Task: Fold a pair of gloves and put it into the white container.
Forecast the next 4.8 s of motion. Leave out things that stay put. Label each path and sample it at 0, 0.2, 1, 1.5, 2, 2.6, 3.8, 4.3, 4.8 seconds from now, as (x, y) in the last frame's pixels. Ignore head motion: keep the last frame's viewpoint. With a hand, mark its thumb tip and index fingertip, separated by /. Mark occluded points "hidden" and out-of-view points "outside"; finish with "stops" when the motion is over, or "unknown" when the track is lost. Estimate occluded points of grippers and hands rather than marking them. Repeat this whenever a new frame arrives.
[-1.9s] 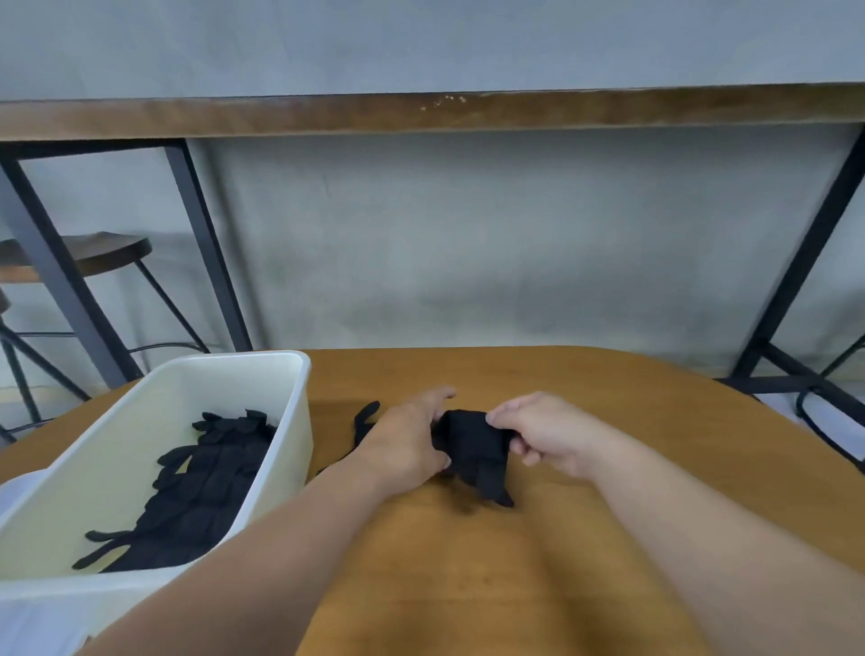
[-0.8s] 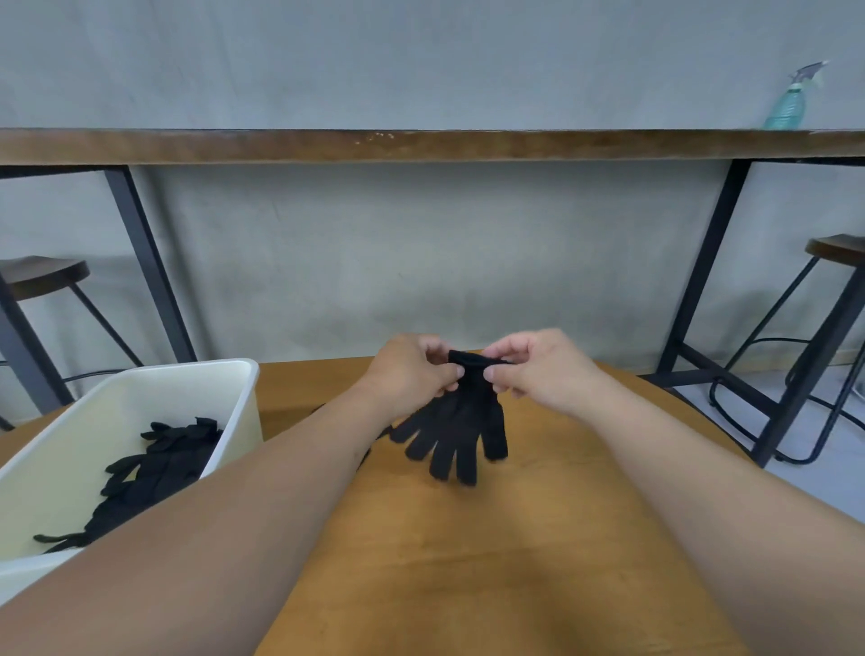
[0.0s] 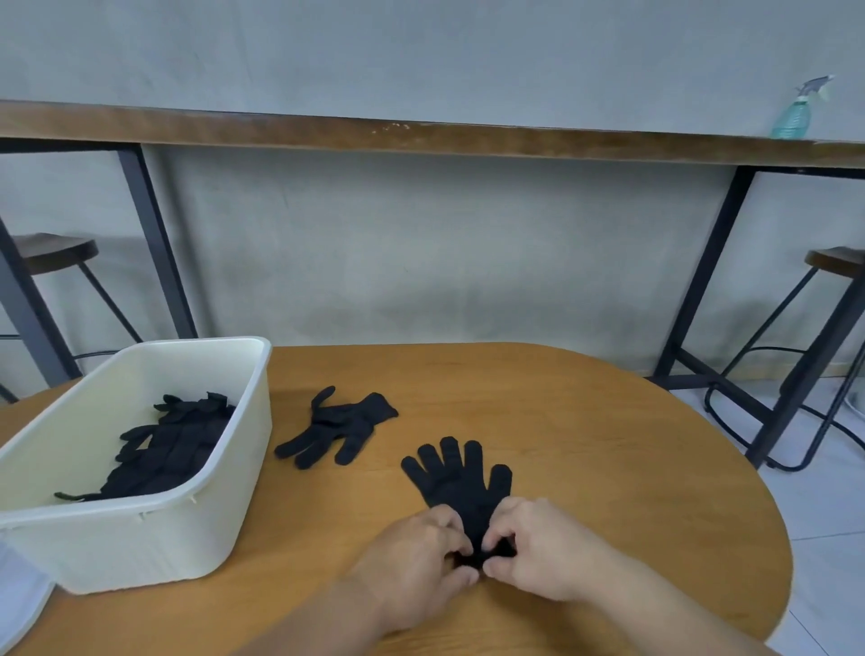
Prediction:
black knit glove: (341, 425) (341, 425) (321, 434) (418, 378) (477, 378) (481, 407) (467, 464) (451, 493) (451, 503)
left hand: (482, 563)/(478, 543) (438, 480)/(441, 492) (371, 411)/(377, 410) (407, 332)/(409, 341) (472, 308)/(469, 305) (475, 374)/(478, 347) (459, 478)/(469, 471) (462, 543)/(466, 547) (498, 583)/(487, 531)
right hand: (481, 562)/(478, 553) (462, 506)/(466, 521) (395, 398)/(370, 400) (423, 346)/(428, 349) (476, 320)/(470, 323) (464, 354)/(478, 349) (489, 474)/(482, 473) (489, 527)/(477, 531) (493, 549)/(488, 553)

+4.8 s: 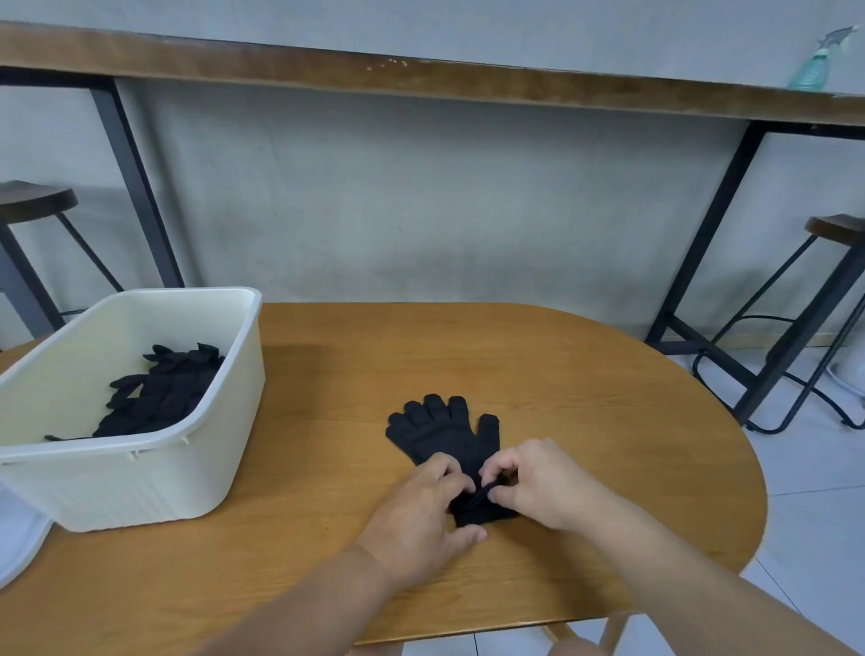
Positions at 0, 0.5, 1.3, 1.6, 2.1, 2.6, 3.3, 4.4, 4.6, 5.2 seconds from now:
black knit glove: (451, 460) (451, 460) (464, 461) (462, 462) (471, 463) (463, 452) (459, 465) (455, 470) (455, 468) (445, 464)
black knit glove: (447, 450) (463, 451) (463, 453) (462, 453) (471, 455) (464, 449) (458, 463) (454, 470) (454, 467) (444, 460)
left hand: (491, 524)/(482, 476) (481, 508)/(478, 484) (422, 434)/(427, 413) (423, 410)/(438, 392) (461, 433)/(463, 414) (470, 493)/(479, 471) (455, 473)/(456, 475) (453, 478)/(461, 469) (443, 460)/(449, 460) (422, 450)/(424, 447)
right hand: (487, 493)/(482, 496) (491, 503)/(483, 500) (483, 497)/(466, 467) (479, 497)/(466, 471) (489, 507)/(469, 470) (491, 483)/(475, 475) (470, 474)/(474, 490) (470, 497)/(460, 496) (463, 472)/(464, 465) (448, 452)/(466, 456)

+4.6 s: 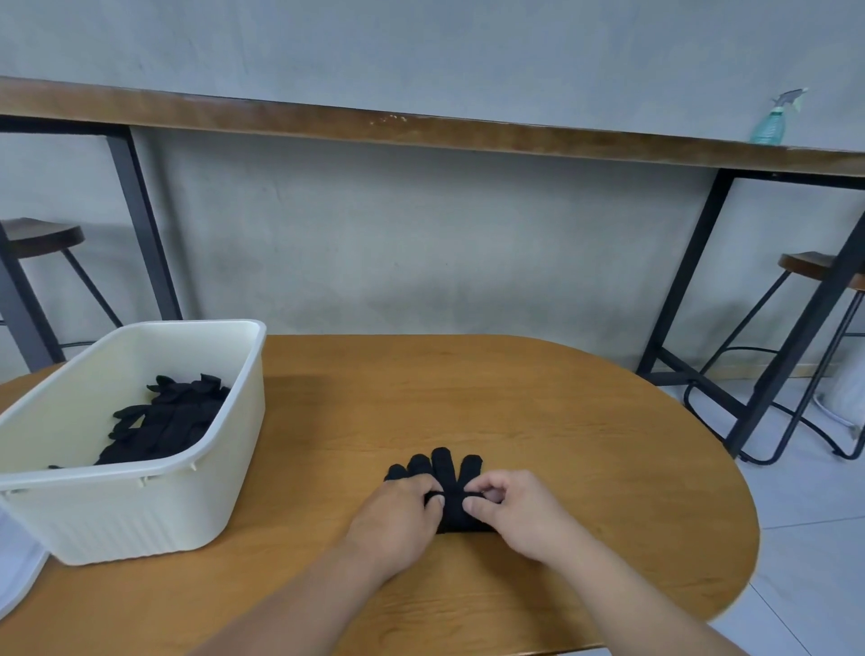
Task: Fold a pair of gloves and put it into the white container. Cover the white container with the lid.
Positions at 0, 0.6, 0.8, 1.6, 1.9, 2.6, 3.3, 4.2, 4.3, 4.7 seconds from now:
black knit glove: (453, 498) (442, 489) (441, 490) (438, 500) (430, 493) (424, 489) (161, 335) (114, 475) (116, 470) (122, 453)
black knit glove: (453, 495) (442, 486) (441, 487) (438, 496) (430, 490) (424, 489) (160, 333) (114, 475) (116, 470) (122, 453)
left hand: (442, 488)/(448, 488) (421, 478)/(422, 476) (419, 482)/(424, 486) (419, 468)/(421, 480) (411, 462)/(406, 476) (410, 498)/(403, 483) (156, 338)/(168, 336) unknown
right hand: (461, 499)/(462, 492) (446, 481)/(463, 484) (448, 480)/(465, 486) (440, 481)/(440, 490) (434, 473)/(451, 468) (423, 493)/(435, 502) (185, 347)/(191, 356) (131, 506)/(138, 489) unknown

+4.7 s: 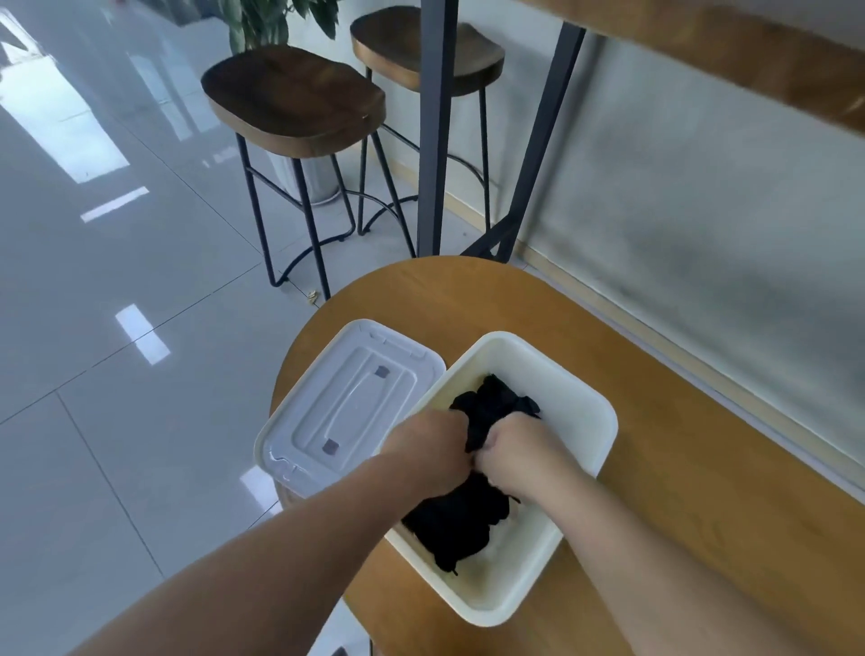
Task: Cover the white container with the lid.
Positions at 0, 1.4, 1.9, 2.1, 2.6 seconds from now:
translucent white plastic lid: (351, 408) (351, 395) (429, 369) (464, 418) (489, 454)
left hand: (460, 442)/(456, 447) (254, 462)/(253, 453) (319, 462)/(318, 458) (370, 513)/(373, 522) (398, 541)/(393, 549)
right hand: (476, 461)/(484, 475) (393, 298)/(397, 309) (486, 282)/(485, 280) (530, 326)/(517, 308) (556, 370)/(546, 348)

